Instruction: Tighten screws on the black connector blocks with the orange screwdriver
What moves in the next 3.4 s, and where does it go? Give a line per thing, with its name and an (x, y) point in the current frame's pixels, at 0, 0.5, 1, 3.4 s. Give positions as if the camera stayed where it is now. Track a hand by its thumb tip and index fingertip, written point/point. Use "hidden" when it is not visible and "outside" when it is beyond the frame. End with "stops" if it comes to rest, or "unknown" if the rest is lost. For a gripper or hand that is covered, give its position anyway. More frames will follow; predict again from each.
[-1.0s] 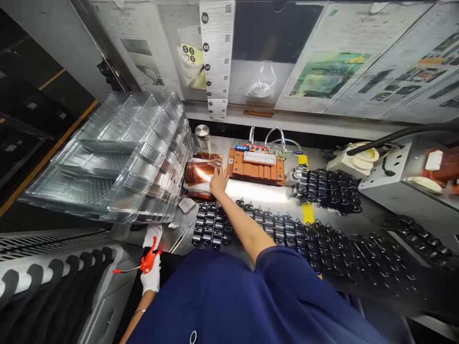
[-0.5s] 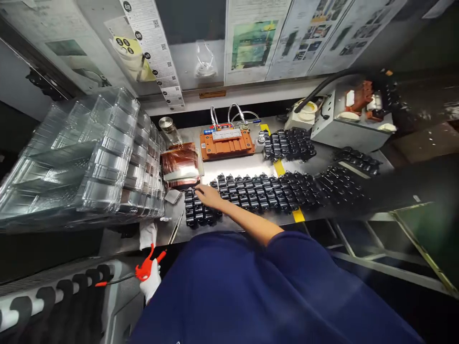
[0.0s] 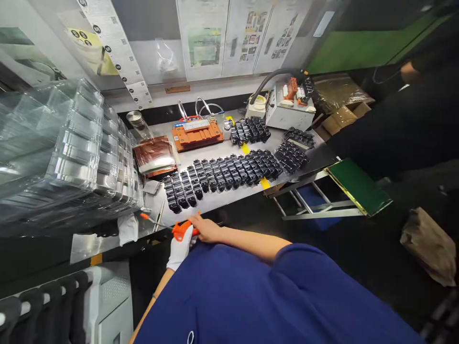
orange air gun with thin metal nozzle: (181, 230) (272, 184) (295, 168) (277, 171)
left hand: (197, 225)/(199, 231) (198, 171)/(182, 172) (235, 164)/(227, 159) (176, 180)/(165, 184)
right hand: (198, 236)/(187, 218) (273, 186)/(280, 196) (299, 169)/(304, 183) (280, 171)/(290, 176)

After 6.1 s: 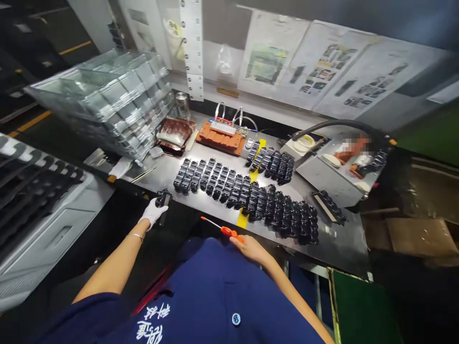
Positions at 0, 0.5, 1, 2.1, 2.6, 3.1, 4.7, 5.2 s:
orange air gun with thin metal nozzle: (229, 232) (182, 249) (162, 230) (134, 228) (144, 212) (165, 217) (166, 221) (135, 213)
black connector block: (162, 205) (147, 218) (129, 233) (119, 213) (115, 218) hidden (167, 172) (167, 172)
black connector block: (181, 174) (181, 174) (181, 174) (181, 174) (181, 174) (181, 174) hidden (103, 226)
right hand: (229, 238)/(236, 251) (181, 247)/(201, 248) (159, 231)/(175, 242) (125, 233)/(150, 235) (136, 216)/(156, 223) (163, 217)/(178, 231) (165, 221)/(182, 228) (130, 216)/(149, 222)

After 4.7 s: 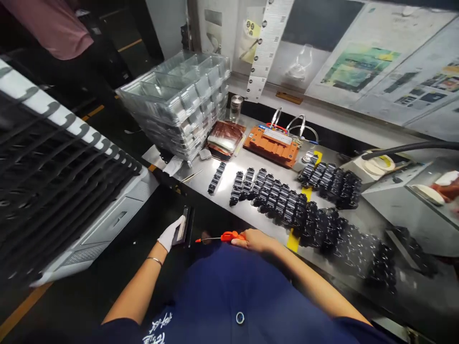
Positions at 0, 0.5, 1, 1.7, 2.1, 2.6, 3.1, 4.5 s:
orange air gun with thin metal nozzle: (229, 237) (199, 222) (184, 233) (191, 218) (197, 226) (250, 224) (281, 230) (202, 232)
black connector block: hidden (162, 224) (152, 219) (161, 221) (151, 230) (196, 207) (212, 174) hidden
black connector block: (236, 188) (236, 188) (236, 188) (236, 188) (236, 188) (236, 188) (236, 188) (163, 234)
right hand: (231, 238)/(245, 247) (197, 225)/(211, 233) (181, 237)/(199, 241) (185, 225)/(202, 228) (194, 231)/(211, 238) (248, 225)/(254, 241) (282, 231)/(270, 233) (198, 236)/(213, 242)

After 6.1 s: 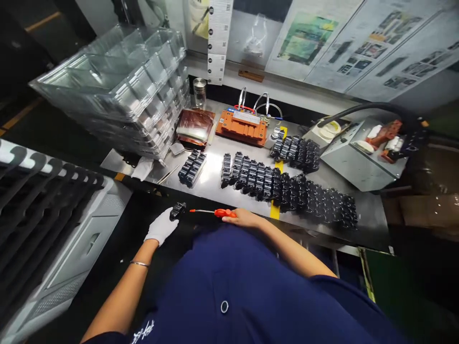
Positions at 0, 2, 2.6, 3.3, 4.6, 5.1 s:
orange air gun with thin metal nozzle: (223, 213) (197, 223) (185, 234) (208, 215) (274, 218) (222, 221)
black connector block: (226, 170) (155, 237) (156, 222) (169, 224) (212, 174) (212, 174)
black connector block: (236, 169) (236, 169) (236, 169) (236, 169) (232, 176) (202, 200)
left hand: (179, 219)/(178, 210) (152, 244)/(152, 233) (154, 216)/(151, 217) (170, 231)/(169, 224) (235, 183)/(230, 173) unknown
right hand: (220, 219)/(232, 225) (193, 230)/(209, 233) (181, 241)/(199, 236) (207, 220)/(220, 223) (270, 222)/(278, 231) (220, 229)/(231, 229)

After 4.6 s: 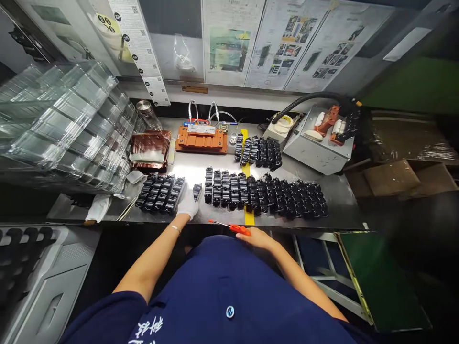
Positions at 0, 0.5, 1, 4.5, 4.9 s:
orange air gun with thin metal nozzle: (239, 229) (180, 250) (173, 256) (166, 268) (160, 264)
black connector block: (196, 192) (166, 228) (126, 275) hidden hidden
black connector block: hidden hidden hidden (128, 295) (115, 291)
right hand: (235, 235)/(245, 243) (175, 262)/(195, 254) (165, 270)/(188, 264) (162, 276)/(183, 262) (156, 276)/(178, 264)

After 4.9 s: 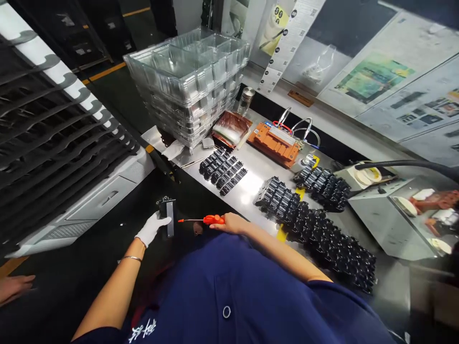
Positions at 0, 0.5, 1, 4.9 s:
orange air gun with thin metal nozzle: (212, 220) (213, 221) (209, 222) (239, 231)
black connector block: (167, 216) (168, 207) (177, 203) hidden
left hand: (172, 220)/(169, 213) (171, 200)/(170, 201) (181, 197)/(176, 198) unknown
right hand: (209, 227)/(223, 230) (208, 228)/(222, 233) (205, 227)/(218, 231) (235, 238)/(246, 244)

